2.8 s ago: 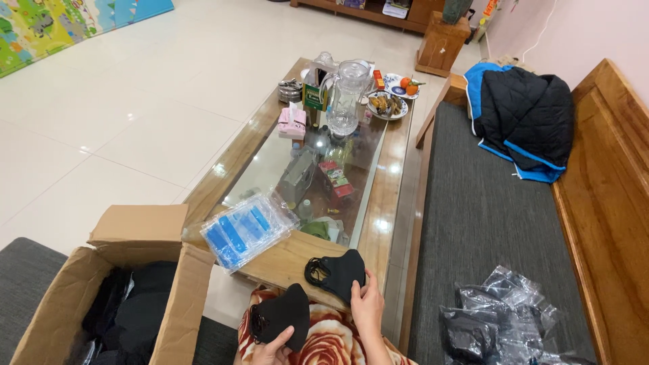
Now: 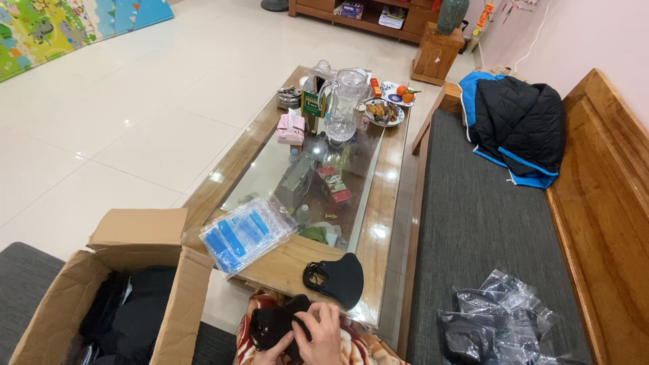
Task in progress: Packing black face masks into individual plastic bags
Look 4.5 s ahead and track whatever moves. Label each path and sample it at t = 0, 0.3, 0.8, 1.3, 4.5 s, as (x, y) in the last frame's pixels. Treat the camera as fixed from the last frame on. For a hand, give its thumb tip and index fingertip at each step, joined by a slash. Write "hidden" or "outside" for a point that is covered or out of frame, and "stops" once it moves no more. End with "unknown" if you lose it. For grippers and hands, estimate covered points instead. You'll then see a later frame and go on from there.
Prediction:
black face mask: hidden (272, 321) (300, 299) (338, 275) (335, 283)
left hand: (293, 334)/(270, 303) (284, 331)/(283, 318) (286, 336)/(287, 326) stops
right hand: (296, 325)/(297, 317) (294, 333)/(293, 323) (323, 306)/(324, 297) (355, 288)/(358, 284) (312, 329)/(313, 320)

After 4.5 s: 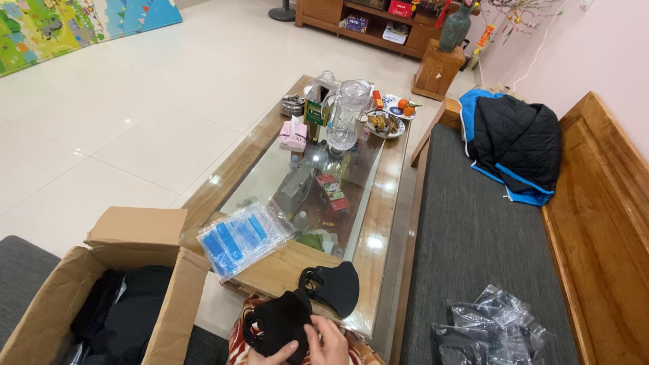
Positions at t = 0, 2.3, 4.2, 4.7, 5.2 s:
stack of black face masks: (278, 326) hidden (288, 338) (287, 335) (274, 323)
black face mask: (281, 319) (333, 281) stops
right hand: (309, 331)/(309, 322) (323, 310)/(325, 296) (314, 321)/(313, 317) (311, 323)/(314, 317) (301, 333)/(302, 327)

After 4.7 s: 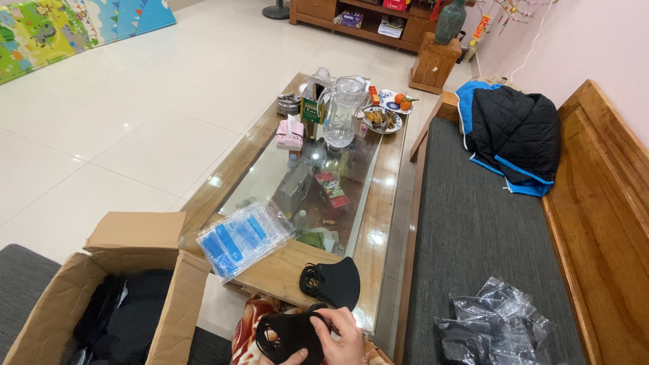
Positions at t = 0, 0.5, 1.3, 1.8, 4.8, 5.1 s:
stack of black face masks: (290, 336) (277, 324) (276, 321) (276, 323) (286, 332) (276, 323)
black face mask: hidden (276, 323) (294, 308) (335, 278) stops
right hand: (314, 322)/(316, 316) (304, 333)/(305, 326) (326, 310)/(326, 300) (350, 289)/(356, 282) (310, 326)/(313, 319) (301, 334)/(302, 321)

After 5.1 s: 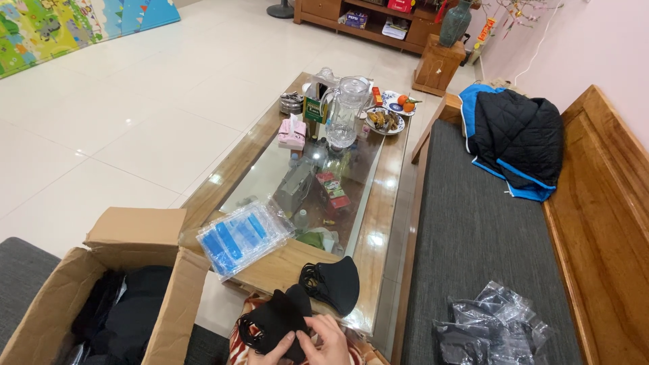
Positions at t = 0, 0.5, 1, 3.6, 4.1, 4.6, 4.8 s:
stack of black face masks: (276, 324) (276, 332) (271, 324) (286, 326) (295, 336) (284, 335) (269, 326)
black face mask: (275, 321) (284, 315) (337, 276) (333, 283) stops
right hand: (301, 336)/(302, 323) (313, 323)/(309, 315) (349, 293)/(352, 288) (305, 327)/(314, 296) (316, 321)/(315, 309) (306, 330)/(308, 321) (300, 335)/(300, 324)

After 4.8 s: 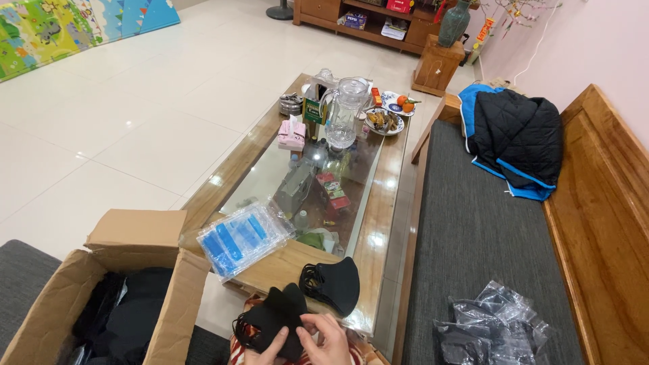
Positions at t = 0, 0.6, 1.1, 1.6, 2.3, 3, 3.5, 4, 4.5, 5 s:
stack of black face masks: (272, 324) (271, 325) (274, 327) (280, 328) (285, 325) (289, 329) (295, 338) (289, 337) (276, 329) (272, 327)
black face mask: (272, 320) (316, 284) (335, 282) (334, 282) (333, 283) (333, 283) (333, 283) (333, 283) (333, 283) hidden
black face mask: hidden hidden hidden hidden hidden hidden hidden hidden (280, 317) (337, 279)
left hand: (285, 334)/(274, 317) (281, 342)/(278, 330) (283, 344)/(282, 336) (290, 346)/(286, 332) (292, 342)/(281, 320) (299, 349)/(276, 305) unknown
right hand: (302, 334)/(302, 322) (333, 300)/(333, 294) (353, 297)/(355, 291) (351, 298)/(360, 285) (340, 304)/(339, 294) (310, 328)/(315, 300) (316, 322)/(315, 313) (311, 325)/(316, 319) (307, 329)/(309, 319) (354, 294)/(356, 289)

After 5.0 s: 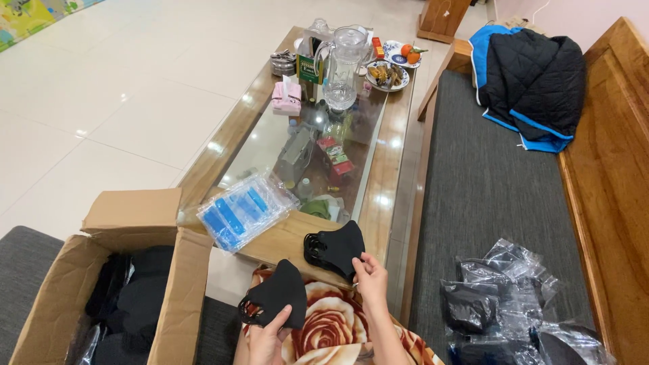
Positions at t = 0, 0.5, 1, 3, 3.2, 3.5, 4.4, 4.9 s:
stack of black face masks: (276, 297) (278, 297) (281, 298) (294, 311) (289, 306) (273, 300) stops
black face mask: hidden hidden hidden hidden hidden (272, 299) (335, 246) (335, 249)
right hand: (356, 260)/(359, 255) (355, 262)/(366, 246) (322, 273)/(327, 249) (316, 294)/(318, 288) (312, 299)/(312, 285) (304, 307)/(302, 297) (351, 259)/(354, 253) (353, 261)/(362, 245)

